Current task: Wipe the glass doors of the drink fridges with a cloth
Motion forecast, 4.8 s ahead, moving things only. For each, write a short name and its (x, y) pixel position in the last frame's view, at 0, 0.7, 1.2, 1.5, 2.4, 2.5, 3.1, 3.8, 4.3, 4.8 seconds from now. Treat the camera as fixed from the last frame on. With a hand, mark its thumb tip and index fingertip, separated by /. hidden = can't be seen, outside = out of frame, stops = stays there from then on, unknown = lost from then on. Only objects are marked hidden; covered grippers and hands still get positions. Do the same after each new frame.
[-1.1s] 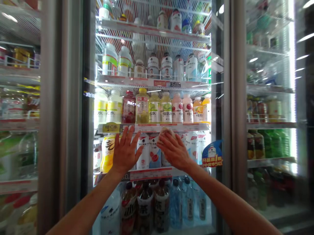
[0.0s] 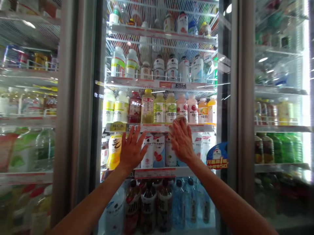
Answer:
crumpled beige cloth: (180, 123) (128, 128) (128, 143) (178, 159) (153, 130) (175, 139) (167, 127) (120, 95) (112, 90) (122, 124)
left hand: (146, 145)/(146, 132) (131, 136)/(132, 122) (136, 151)/(134, 138) (170, 168)/(176, 157) (155, 141)/(157, 128) (166, 148)/(171, 136) (162, 135)/(165, 124) (133, 103)/(128, 92) (129, 99)/(124, 87) (136, 136)/(133, 124)
right hand: (172, 141)/(173, 126) (186, 136)/(188, 123) (186, 136)/(188, 124) (186, 138)/(187, 125) (187, 138)/(188, 126) (187, 138)/(188, 126) (188, 138)/(188, 126) (186, 121)/(190, 108) (187, 122)/(190, 109) (189, 126)/(190, 114)

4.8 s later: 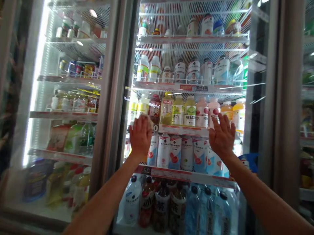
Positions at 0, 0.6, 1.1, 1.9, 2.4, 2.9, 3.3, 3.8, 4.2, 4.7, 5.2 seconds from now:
crumpled beige cloth: (146, 123) (146, 141) (135, 161) (154, 150) (138, 139) (133, 125) (131, 120) (133, 116) (154, 119) (161, 128) (150, 131)
left hand: (156, 135)/(154, 123) (155, 152)/(153, 140) (144, 170)/(141, 159) (158, 161)/(156, 148) (149, 150)/(148, 138) (149, 136)/(146, 124) (146, 130)/(141, 119) (144, 125)/(140, 115) (155, 130)/(156, 119) (161, 136)/(162, 124) (155, 143)/(153, 131)
right hand: (211, 129)/(213, 117) (198, 148)/(200, 135) (196, 149)/(197, 137) stops

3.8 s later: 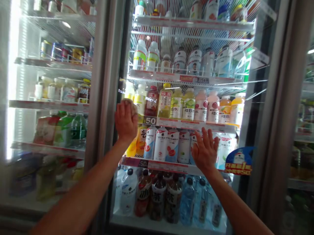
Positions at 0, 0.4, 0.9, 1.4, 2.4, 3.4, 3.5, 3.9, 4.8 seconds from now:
crumpled beige cloth: (129, 107) (151, 112) (159, 121) (147, 124) (142, 148) (144, 148) (127, 134) (126, 150) (160, 134)
left hand: (141, 118)/(136, 106) (153, 123)/(154, 111) (159, 129)/(160, 117) (152, 136)/(150, 123) (146, 160)/(146, 149) (144, 160)/(148, 150) (135, 149)/(133, 138) (131, 163)/(132, 154) (154, 141)/(160, 132)

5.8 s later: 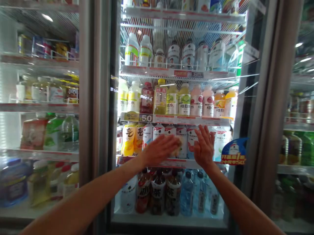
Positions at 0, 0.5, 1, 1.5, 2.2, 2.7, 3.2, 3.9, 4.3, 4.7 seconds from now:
crumpled beige cloth: (175, 146) (178, 159) (143, 146) (153, 157) (192, 141) (199, 142) (201, 137) (248, 129) (233, 118) (208, 112)
left hand: (169, 152)/(178, 144) (169, 164)/(181, 157) (137, 158)/(146, 152) (145, 163)/(153, 156) (182, 148)/(192, 140) (191, 150)/(202, 142) (194, 140)/(203, 129) unknown
right hand: (197, 141)/(196, 129) (209, 143)/(210, 130) (208, 143)/(207, 131) (208, 143)/(207, 131) (217, 144)/(220, 130) (224, 148)/(228, 134) (225, 148)/(229, 135) (233, 130)/(236, 121) (223, 122)/(225, 112) (205, 115)/(206, 105)

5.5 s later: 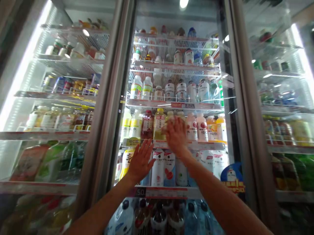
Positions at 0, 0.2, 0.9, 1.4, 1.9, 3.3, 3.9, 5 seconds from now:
crumpled beige cloth: (172, 122) (184, 118) (162, 99) (186, 87) (217, 77) (165, 60) (131, 57) (216, 45)
left hand: (151, 156)/(151, 143) (128, 148)/(120, 136) (123, 150)/(118, 135) (138, 97)/(134, 82) (141, 87)/(136, 72) (133, 85)/(131, 72) (121, 71)/(120, 55) (155, 50)/(152, 41)
right hand: (172, 131)/(173, 121) (174, 123)/(176, 114) (161, 106)/(160, 97) (180, 95)/(180, 82) (208, 83)/(214, 75) (159, 67)/(157, 61) (131, 62)/(125, 55) (209, 49)/(214, 45)

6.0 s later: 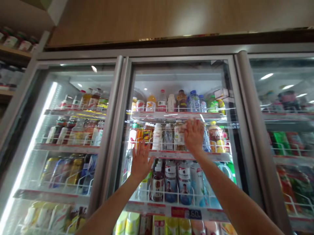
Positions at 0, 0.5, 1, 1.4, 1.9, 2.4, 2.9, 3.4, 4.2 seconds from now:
crumpled beige cloth: (190, 127) (184, 135) (175, 130) (151, 125) (159, 126) (154, 128) (167, 131) (157, 132) (136, 129)
left hand: (152, 156)/(150, 144) (184, 142)/(182, 133) (174, 136)/(172, 127) (155, 130)/(151, 122) (163, 132)/(160, 124) (159, 134)/(156, 126) (167, 139)/(166, 130) (160, 140)/(159, 131) (148, 136)/(145, 127)
right hand: (185, 132)/(187, 122) (192, 143)/(196, 130) (193, 141)/(195, 130) (192, 141)/(192, 130) (198, 141)/(197, 132) stops

